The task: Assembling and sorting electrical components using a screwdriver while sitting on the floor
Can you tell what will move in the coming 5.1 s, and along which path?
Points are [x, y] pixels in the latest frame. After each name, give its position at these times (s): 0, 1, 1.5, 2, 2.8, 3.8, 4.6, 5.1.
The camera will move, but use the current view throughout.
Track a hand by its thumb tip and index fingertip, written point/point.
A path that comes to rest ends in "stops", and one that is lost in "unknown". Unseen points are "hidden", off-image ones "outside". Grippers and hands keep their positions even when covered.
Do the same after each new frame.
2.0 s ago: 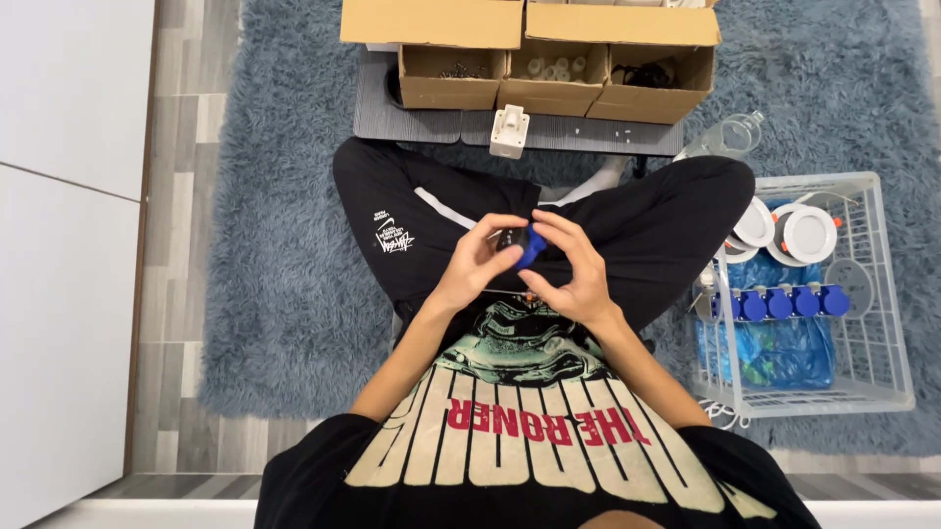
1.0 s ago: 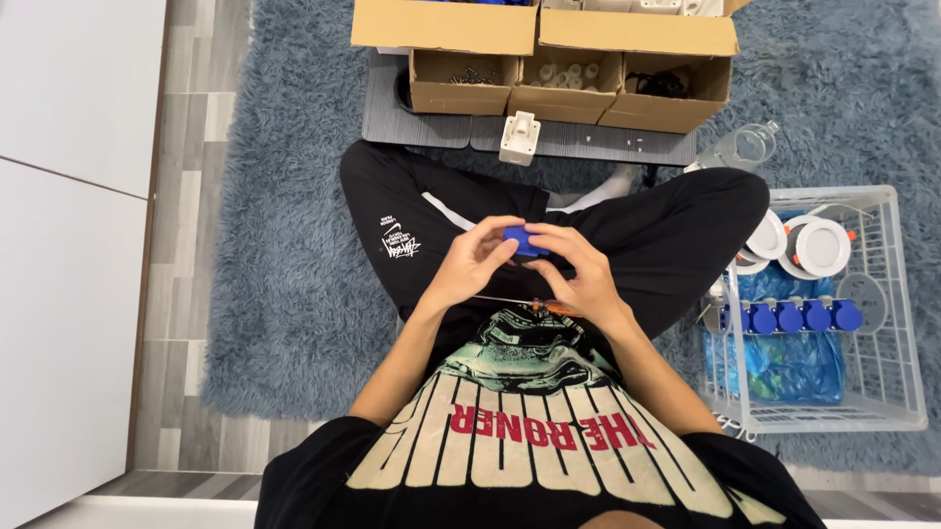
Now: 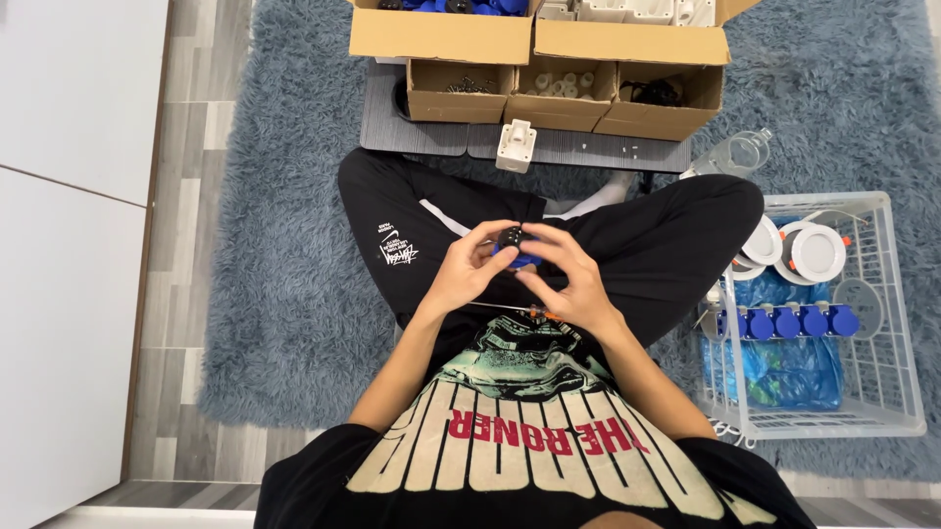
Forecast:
blue and black socket with lid: [516, 248] [518, 224] [507, 150] [446, 55] hidden hidden hidden hidden
white square plastic housing: [515, 145] [515, 145] [515, 145] [515, 145] [515, 145] [512, 151] [511, 160] [510, 174]
left hand: [515, 252]/[516, 224] [525, 242]/[521, 204] [504, 146]/[512, 129] [465, 54]/[442, 27] [468, 127]/[473, 113] [526, 181]/[500, 131] [529, 182]/[503, 137] [529, 185]/[501, 155]
right hand: [519, 272]/[521, 241] [535, 242]/[543, 201] [571, 214]/[573, 198] [562, 229]/[566, 216] [562, 221]/[563, 213] [556, 239]/[558, 230] [553, 244]/[560, 237] [552, 248]/[559, 242]

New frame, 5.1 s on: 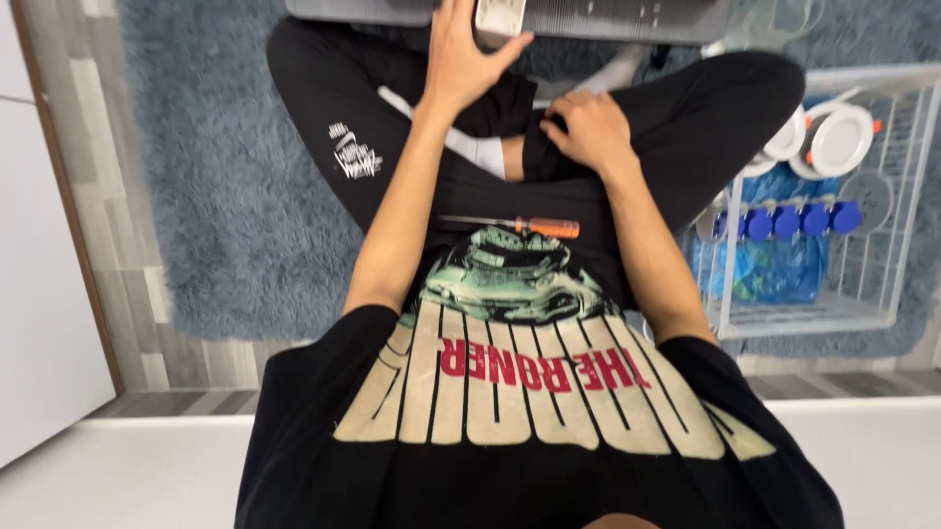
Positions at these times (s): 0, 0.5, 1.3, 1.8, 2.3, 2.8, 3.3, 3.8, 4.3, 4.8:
white square plastic housing: [500, 18] [509, 4] [512, 11] [515, 18] [503, 28] [498, 36] [500, 37] [500, 24] stops
left hand: [526, 36]/outside [526, 38]/outside [523, 47]/outside [527, 51]/outside [530, 55]/[492, 6] [524, 56]/[493, 8] [525, 57]/[495, 8] [525, 57]/outside [526, 50]/outside [525, 48]/outside
right hand: [548, 123]/[557, 113] [568, 96]/[568, 83] [583, 42]/[598, 3] [593, 36]/[593, 35] [513, 21]/[510, 13] [502, 18]/[504, 11] [501, 15]/[509, 13] [505, 14]/[500, 6] stops

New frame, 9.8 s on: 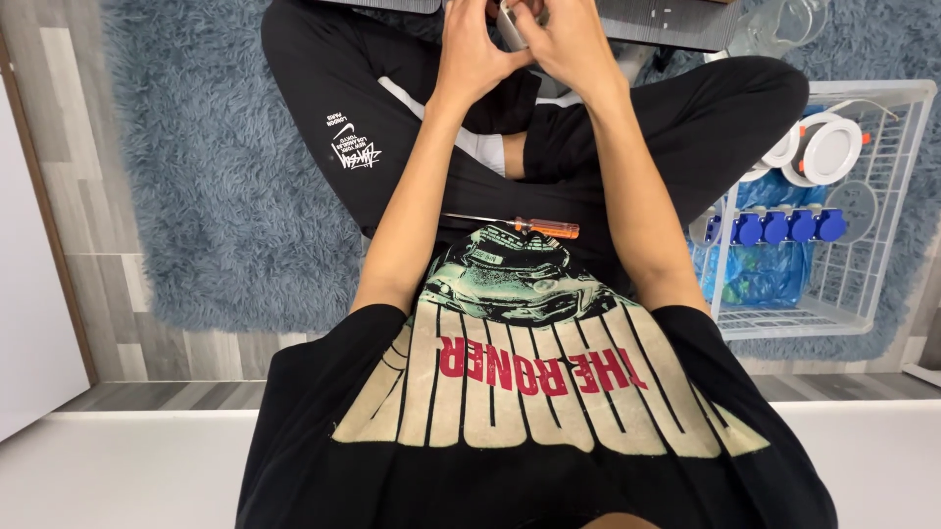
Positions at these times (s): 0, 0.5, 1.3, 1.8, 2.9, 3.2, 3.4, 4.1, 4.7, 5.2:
white square plastic housing: [512, 25] [514, 26] [519, 28] [522, 29] [522, 11] [523, 7] stops
left hand: [543, 46]/outside [542, 50]/outside [557, 70]/outside [538, 53]/outside [548, 33]/outside [548, 32]/outside stops
right hand: [516, 7]/[516, 1] [520, 6]/outside outside/[552, 6] outside outside outside outside outside outside outside

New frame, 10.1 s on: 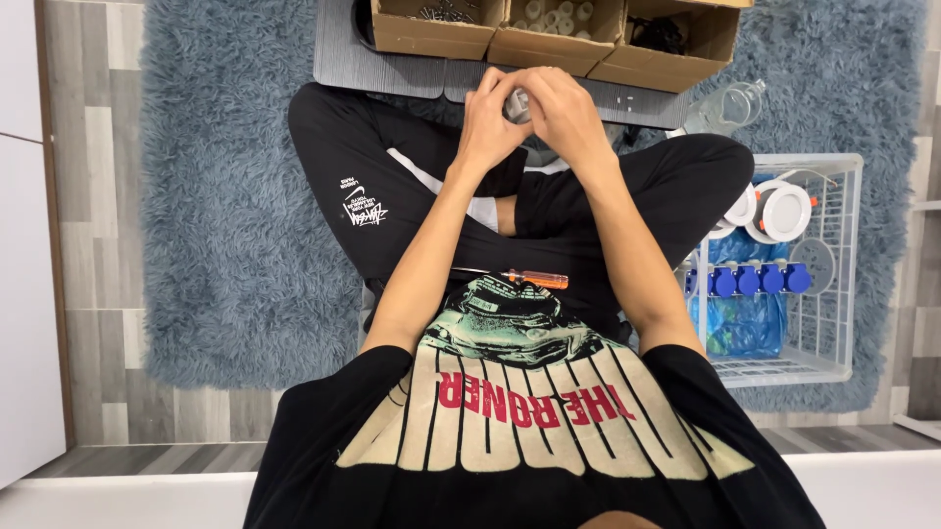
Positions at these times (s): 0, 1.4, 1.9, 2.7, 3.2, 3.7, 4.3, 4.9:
right hand: [529, 92]/[516, 78] [529, 91]/[517, 82] [527, 88]/[517, 81] [527, 87]/[517, 81] [527, 88]/[517, 84] [538, 91]/[539, 75] [594, 106]/[594, 80] [610, 113]/[616, 101]

